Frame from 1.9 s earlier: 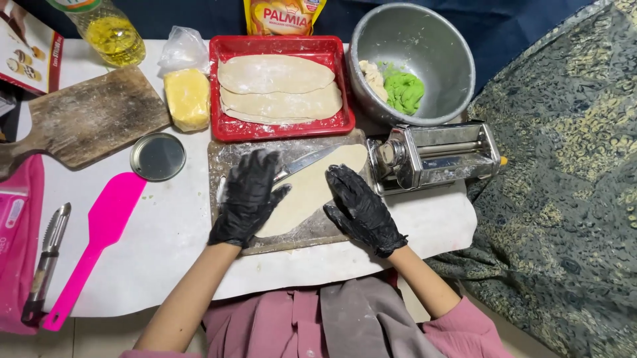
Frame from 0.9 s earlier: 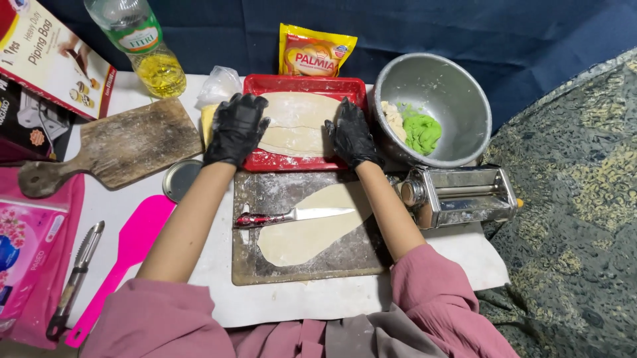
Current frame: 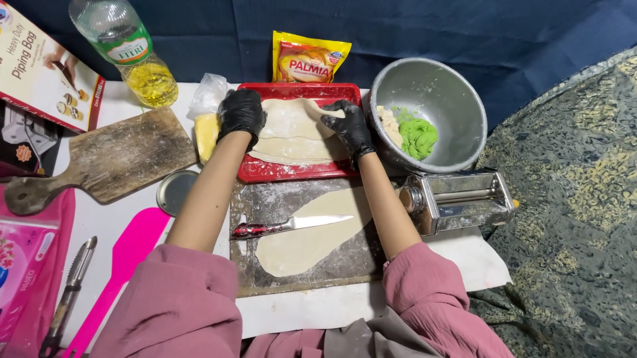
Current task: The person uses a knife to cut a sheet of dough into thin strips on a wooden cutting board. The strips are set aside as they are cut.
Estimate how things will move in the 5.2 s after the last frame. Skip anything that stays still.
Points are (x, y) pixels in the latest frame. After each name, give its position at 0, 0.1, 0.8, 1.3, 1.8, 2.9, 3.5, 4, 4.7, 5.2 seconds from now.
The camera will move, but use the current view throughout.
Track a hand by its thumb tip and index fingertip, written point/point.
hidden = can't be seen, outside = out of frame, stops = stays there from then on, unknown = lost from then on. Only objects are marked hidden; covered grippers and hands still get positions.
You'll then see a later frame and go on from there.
knife with red patterned handle: (292, 224) (292, 224) (292, 224) (292, 224) (292, 224) (292, 224) (292, 224) (285, 218) (292, 223) (301, 214)
floured oval dough sheet: (293, 117) (296, 114) (294, 137) (295, 138) (302, 140) (299, 147) stops
floured layered dough sheets: (297, 148) (297, 148) (297, 148) (296, 163) (300, 165) (305, 170) hidden hidden hidden hidden
left hand: (260, 109)/(256, 101) (264, 105)/(260, 93) (281, 142)/(275, 106) (285, 146)/(277, 112) (290, 152)/(286, 115) (273, 155)/(263, 154) (283, 228)/(278, 207) (262, 240)/(267, 219) (288, 245)/(293, 220) (298, 236)/(305, 220)
right hand: (322, 116)/(328, 106) (327, 107)/(333, 99) (327, 136)/(332, 108) (329, 108)/(333, 126) (332, 145)/(339, 132) (340, 145)/(340, 141) (354, 180)/(343, 161) (346, 242)/(357, 204) (329, 258)/(329, 220) (330, 246)/(325, 218)

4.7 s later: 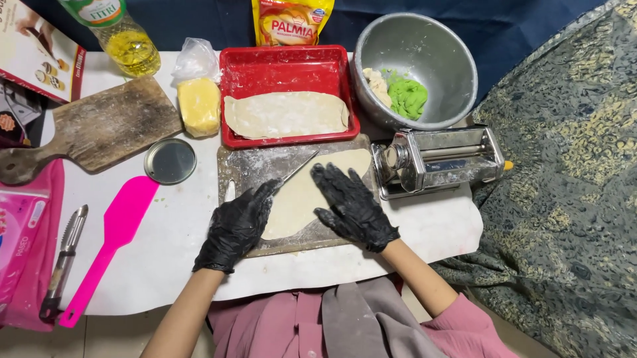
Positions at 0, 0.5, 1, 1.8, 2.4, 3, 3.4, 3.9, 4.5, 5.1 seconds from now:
knife with red patterned handle: (278, 186) (287, 177) (276, 183) (237, 214) (259, 196) (283, 183) (285, 181) (271, 190) (256, 201) (227, 218)
left hand: (272, 204)/(277, 180) (282, 197)/(289, 180) (270, 200)/(272, 181) (226, 241)/(230, 217) (252, 215)/(259, 194) (275, 201)/(287, 184) (281, 199)/(285, 185) (264, 207)/(271, 190) (245, 218)/(258, 198) (207, 240)/(220, 216)
right hand: (312, 213)/(310, 176) (312, 201)/(306, 174) (311, 199)/(302, 174) (307, 209)/(293, 187) (312, 207)/(306, 174) (313, 202)/(308, 172) (311, 201)/(306, 170) (309, 202)/(304, 170) (304, 209)/(292, 185) (305, 210)/(295, 178)

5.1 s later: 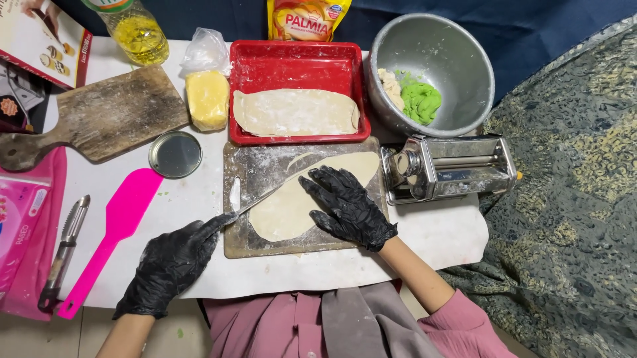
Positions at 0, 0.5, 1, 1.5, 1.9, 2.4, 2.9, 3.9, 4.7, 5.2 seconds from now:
knife with red patterned handle: (232, 217) (269, 194) (294, 181) (268, 190) (289, 185) (301, 178) (288, 187) (264, 197) (233, 213) (210, 229)
left hand: (211, 239)/(225, 215) (262, 212)/(272, 190) (285, 199)/(295, 181) (264, 205)/(273, 185) (285, 204)/(290, 189) (298, 198)/(297, 191) (282, 204)/(288, 189) (255, 216)/(268, 195) (223, 238)/(229, 218) (193, 251)/(209, 227)
right hand: (312, 214)/(304, 181) (317, 207)/(314, 174) (329, 203)/(328, 171) (328, 202)/(327, 170) (328, 200)/(329, 167) (327, 201)/(327, 168) (326, 198)/(326, 167) (301, 218)/(293, 190) (294, 230)/(283, 200) (293, 220)/(285, 188)

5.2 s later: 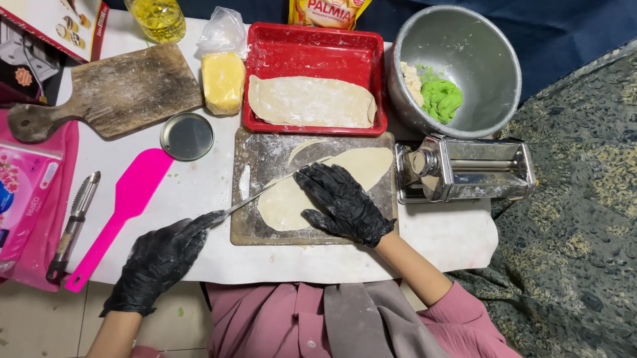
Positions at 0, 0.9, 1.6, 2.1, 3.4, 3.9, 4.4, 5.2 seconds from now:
knife with red patterned handle: (220, 215) (310, 175) (299, 177) (289, 183) (241, 206) (259, 188) (372, 159) (364, 147)
left hand: (201, 235)/(219, 212) (306, 197)/(311, 177) (298, 200)/(298, 181) (286, 202)/(286, 186) (227, 223)/(239, 203) (262, 224)/(254, 186) (370, 174)/(358, 160) (362, 161)/(360, 144)
right hand: (303, 212)/(299, 179) (338, 194)/(343, 162) (339, 194)/(341, 163) (335, 198)/(328, 172) (306, 221)/(298, 192) (343, 167)/(337, 127) (383, 124)/(370, 101) (442, 134)/(434, 87)

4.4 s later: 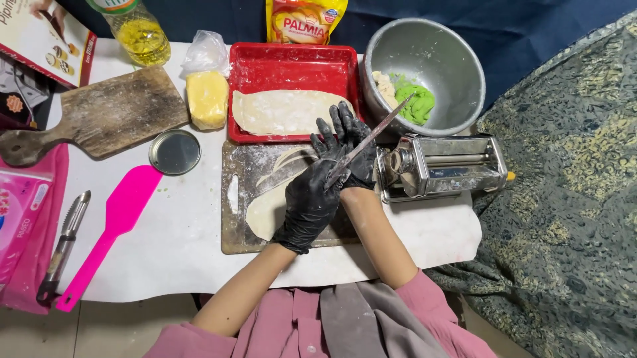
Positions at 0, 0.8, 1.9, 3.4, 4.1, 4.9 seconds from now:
knife with red patterned handle: (348, 159) (339, 147) (306, 195) (294, 183) (284, 175) (255, 180)
left hand: (348, 173)/(335, 161) (338, 161)/(335, 145) (299, 215)/(289, 197) (288, 198)/(294, 178) (279, 190)/(285, 171) (251, 186)/(255, 171)
right hand: (357, 126)/(344, 107) (406, 129)/(396, 88) (336, 153)/(331, 143) (331, 193)/(328, 162) (320, 191)/(320, 157) (293, 193)/(283, 171)

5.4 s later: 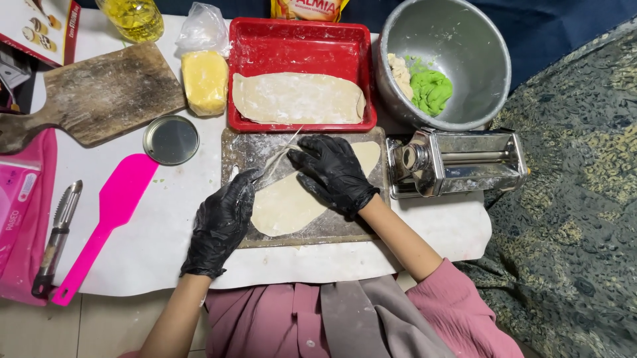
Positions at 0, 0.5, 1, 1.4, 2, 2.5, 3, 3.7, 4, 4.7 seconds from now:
knife with red patterned handle: (256, 180) (292, 179) (281, 174) (298, 177) (304, 173) (283, 185) (260, 196) (218, 225) (244, 198) (270, 185)
thin dough strips: (280, 155) (293, 151) stops
left hand: (253, 187)/(259, 170) (287, 192)/(293, 175) (280, 186)/(284, 168) (288, 195)/(298, 176) (295, 190)/(308, 173) (272, 202)/(284, 182) (248, 220)/(259, 194) (201, 256)/(209, 229) (224, 220)/(239, 199) (257, 203)/(270, 184)
right hand: (302, 180)/(295, 157) (331, 196)/(320, 175) (319, 194)/(315, 165) (335, 192)/(332, 163) (334, 192)/(331, 161) (310, 216)/(305, 189) (296, 226)/(287, 197) (297, 224)/(289, 195) (305, 206)/(298, 176) (335, 190)/(334, 159)

